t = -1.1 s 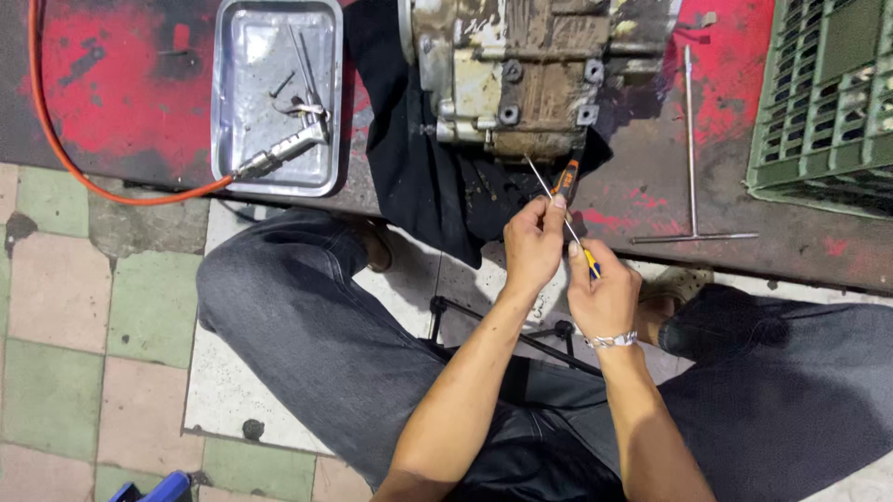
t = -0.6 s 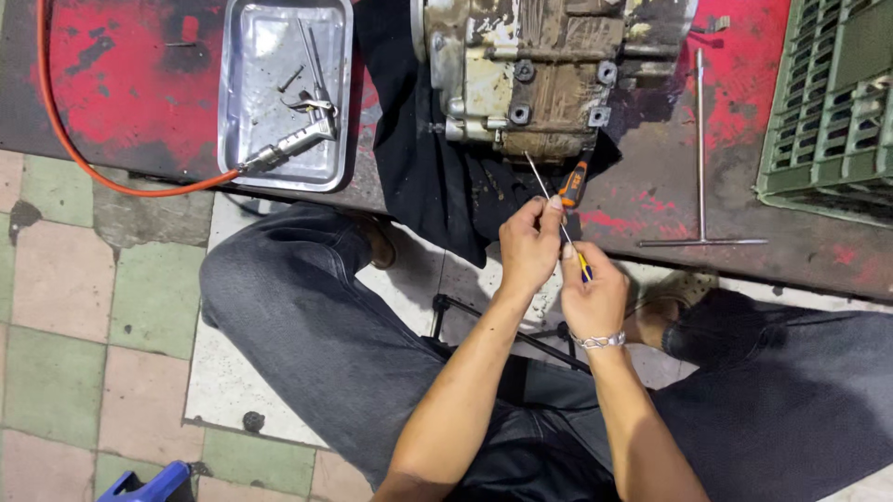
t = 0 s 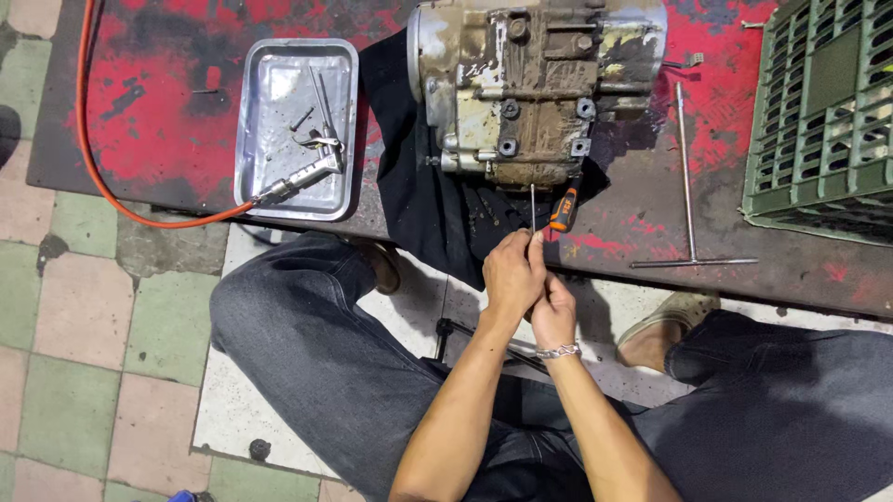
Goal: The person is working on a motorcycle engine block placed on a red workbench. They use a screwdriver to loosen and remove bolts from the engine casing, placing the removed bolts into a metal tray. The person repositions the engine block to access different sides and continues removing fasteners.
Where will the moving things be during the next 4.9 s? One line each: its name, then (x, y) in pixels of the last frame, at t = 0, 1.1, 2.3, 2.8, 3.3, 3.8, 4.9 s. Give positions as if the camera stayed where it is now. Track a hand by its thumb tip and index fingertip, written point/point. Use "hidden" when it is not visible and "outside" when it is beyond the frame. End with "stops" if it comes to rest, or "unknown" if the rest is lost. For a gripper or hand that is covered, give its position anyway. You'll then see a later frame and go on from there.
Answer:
yellow-handled screwdriver: (534, 240) (528, 227) (522, 237) (527, 231) (538, 241) (549, 242) (580, 235)
left hand: (537, 234)/(531, 237) (536, 215)/(528, 226) (532, 217)/(529, 231) (532, 216)/(532, 233) (543, 212)/(545, 227) (544, 210)/(554, 227) (543, 198)/(567, 216)
right hand: (533, 278)/(526, 271) (511, 269)/(488, 270) (505, 272)/(504, 262) (507, 266)/(502, 261) (527, 261)/(522, 262) (551, 275)/(549, 274) (599, 251)/(592, 233)

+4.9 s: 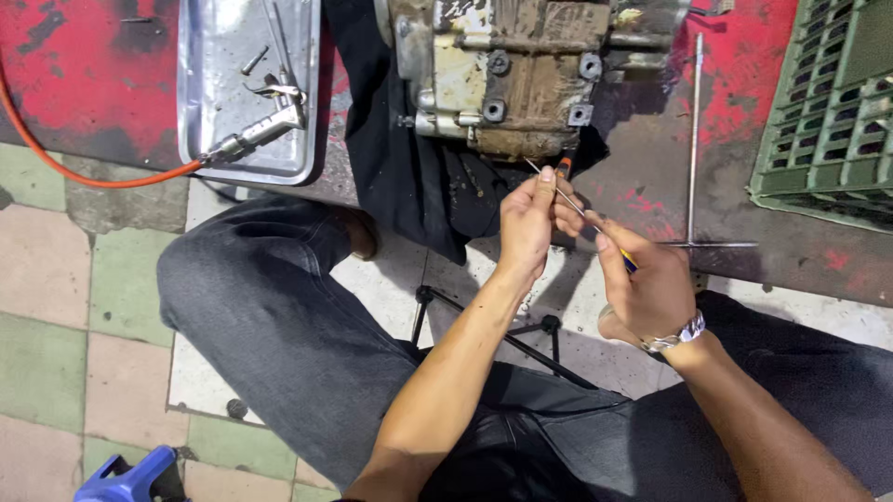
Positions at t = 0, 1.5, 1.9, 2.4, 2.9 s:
yellow-handled screwdriver: (585, 218) (555, 208) (564, 207) (563, 183) (577, 152)
left hand: (544, 170)/(570, 192) (522, 155)/(541, 181) (533, 159)/(554, 180) (545, 154)/(568, 172) (563, 119)/(578, 141)
right hand: (606, 241)/(600, 218) (568, 233)/(564, 220) (574, 231)/(572, 212) (582, 201)/(581, 176) (586, 169)/(582, 138)

